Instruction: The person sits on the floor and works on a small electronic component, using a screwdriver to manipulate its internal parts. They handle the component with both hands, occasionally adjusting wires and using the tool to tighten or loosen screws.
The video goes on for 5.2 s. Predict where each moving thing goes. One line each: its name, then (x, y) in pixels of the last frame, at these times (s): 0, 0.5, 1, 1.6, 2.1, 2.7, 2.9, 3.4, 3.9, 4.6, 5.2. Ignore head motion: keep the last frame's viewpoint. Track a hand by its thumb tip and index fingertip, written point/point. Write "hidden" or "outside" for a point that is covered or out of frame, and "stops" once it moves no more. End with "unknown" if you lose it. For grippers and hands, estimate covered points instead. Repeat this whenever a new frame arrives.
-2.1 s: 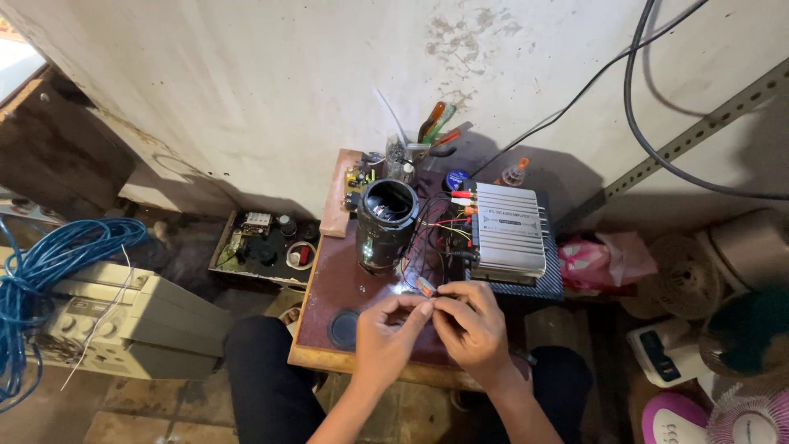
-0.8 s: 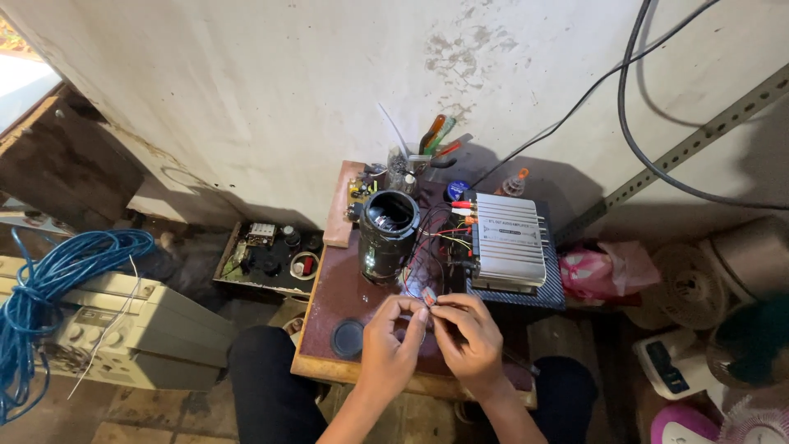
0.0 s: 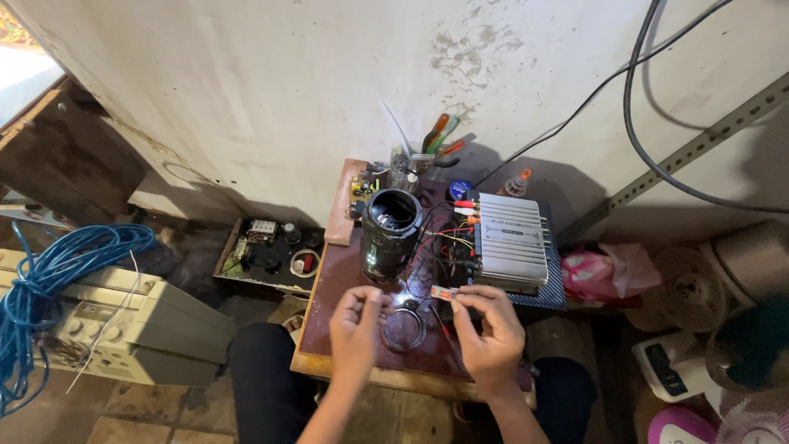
grey connector with orange and blue levers: hidden hidden hidden (414, 284) (407, 291) (403, 290) (395, 287) (393, 283) (392, 279) (387, 282) (427, 274)
left hand: (376, 295)/(384, 297) (400, 285)/(402, 282) (397, 280)/(395, 283) (399, 280)/(406, 279) (401, 278)/(398, 287) (412, 299)/(406, 282) (398, 289)/(398, 274) (396, 293)/(392, 268) (384, 290)/(393, 279) (380, 288)/(389, 269) (427, 285)/(427, 272)

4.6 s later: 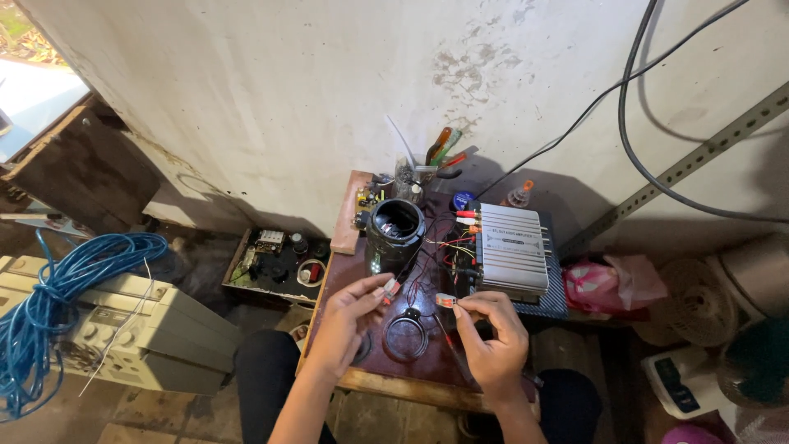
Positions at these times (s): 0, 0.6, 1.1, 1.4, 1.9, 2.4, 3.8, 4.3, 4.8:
grey connector with orange and blue levers: (390, 290) (428, 281) (428, 286) (414, 289) (417, 294) (417, 295) (409, 291) stops
left hand: (383, 295)/(392, 277) (428, 292)/(429, 279) (425, 293)/(431, 276) (410, 294)/(418, 274) (414, 300)/(426, 278) (413, 297)/(427, 278) (429, 287)/(425, 300) (428, 287)/(423, 299) (430, 286)/(418, 304)
right hand: (459, 308)/(458, 304) (459, 303)/(458, 300) (453, 304)/(453, 300) (463, 301)/(460, 299) (465, 293)/(463, 292) (456, 299)/(455, 300) (436, 303)/(438, 291) stops

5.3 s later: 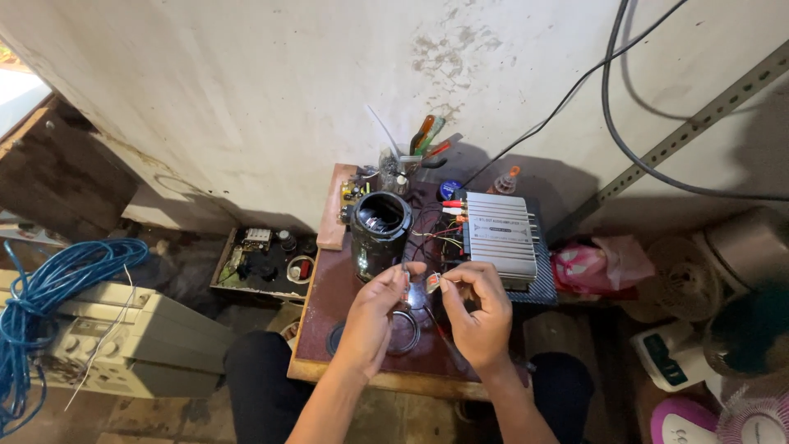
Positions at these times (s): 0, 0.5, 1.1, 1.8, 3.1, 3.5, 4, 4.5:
left hand: (403, 269)/(425, 269) (402, 268)/(414, 268) (396, 268)/(407, 264) (405, 273)/(412, 268) (406, 272)/(408, 266) (403, 273)/(377, 261) (410, 275)/(411, 264) (406, 279)/(412, 264)
right hand: (445, 280)/(443, 280) (442, 289)/(439, 287) (431, 295)/(428, 289) (425, 292)/(426, 288) (426, 292)/(425, 285) (424, 294)/(424, 280) (427, 294)/(427, 277) (427, 295)/(428, 273)

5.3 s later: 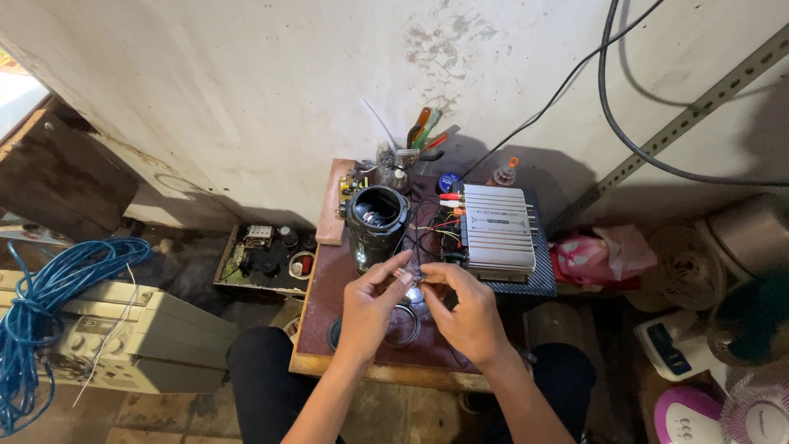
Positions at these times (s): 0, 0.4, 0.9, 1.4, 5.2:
small grey lever wire connector: (418, 276) (418, 276) (417, 274) (418, 274) (410, 295)
grey connector with orange and blue levers: (403, 276) (403, 276) (405, 275) (407, 275) (380, 327)
left hand: (411, 279)/(408, 250) (414, 281)/(410, 250) (416, 279)/(408, 249) (424, 286)/(410, 249) outside
right hand: (422, 284)/(419, 269) (420, 283)/(417, 265) (421, 283)/(417, 267) (423, 283)/(416, 266) (406, 293)/(407, 277)

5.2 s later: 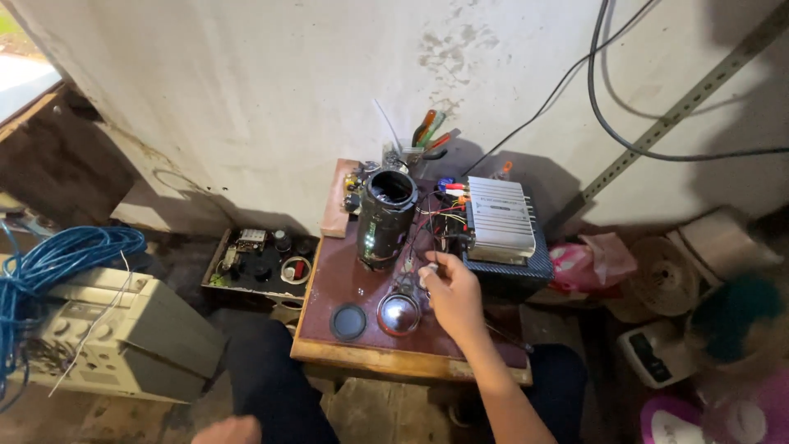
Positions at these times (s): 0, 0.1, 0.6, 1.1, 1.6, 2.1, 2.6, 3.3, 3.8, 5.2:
small grey lever wire connector: (428, 273) (422, 277) (432, 271) (438, 264) (448, 270) (450, 272) (458, 271) hidden hidden hidden
grey connector with orange and blue levers: (408, 264) (408, 264) (408, 264) (408, 264) (408, 264) (408, 264) (408, 264) (408, 264) (408, 264) (452, 250)
thin black wire: (433, 237) (430, 240) (448, 236) (454, 234) (464, 238) (468, 240) (465, 242) (464, 240) (460, 252) (471, 238)
left hand: (251, 440)/outside (308, 392)/(305, 392) (417, 273)/(422, 280) (417, 281)/(420, 295) (429, 292)/(431, 267) (431, 284)/(433, 284) (441, 285)/(447, 284) (445, 274)/(445, 280) (427, 269)/(424, 270) (426, 243)/(446, 250)
right hand: (425, 270)/(424, 257) (421, 270)/(421, 255) (436, 269)/(434, 255) (444, 261)/(445, 250) (458, 262)/(459, 260) (461, 267)/(463, 265) (470, 294)/(471, 265) (454, 278)/(452, 275) (468, 265)/(465, 266) (479, 260)/(476, 254)

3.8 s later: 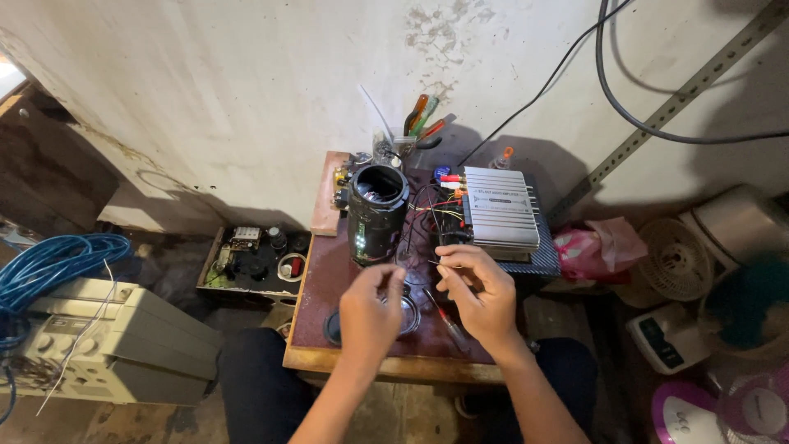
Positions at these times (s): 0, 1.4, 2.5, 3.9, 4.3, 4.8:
grey connector with orange and blue levers: (404, 260) (423, 253) (422, 250) (430, 256) (433, 258) (429, 269)
thin black wire: (435, 252) (445, 237) (433, 230) (433, 229) (436, 229) (443, 233)
left hand: (403, 270)/(401, 272) (401, 244)/(423, 249) (406, 238)/(418, 253) (420, 242)/(437, 259) (423, 242)/(444, 256) (418, 252)/(394, 244)
right hand: (445, 265)/(441, 266) (455, 260)/(452, 254) (437, 259)/(432, 248) (444, 256)/(435, 253) (445, 254)/(436, 252) (461, 238)/(451, 239)

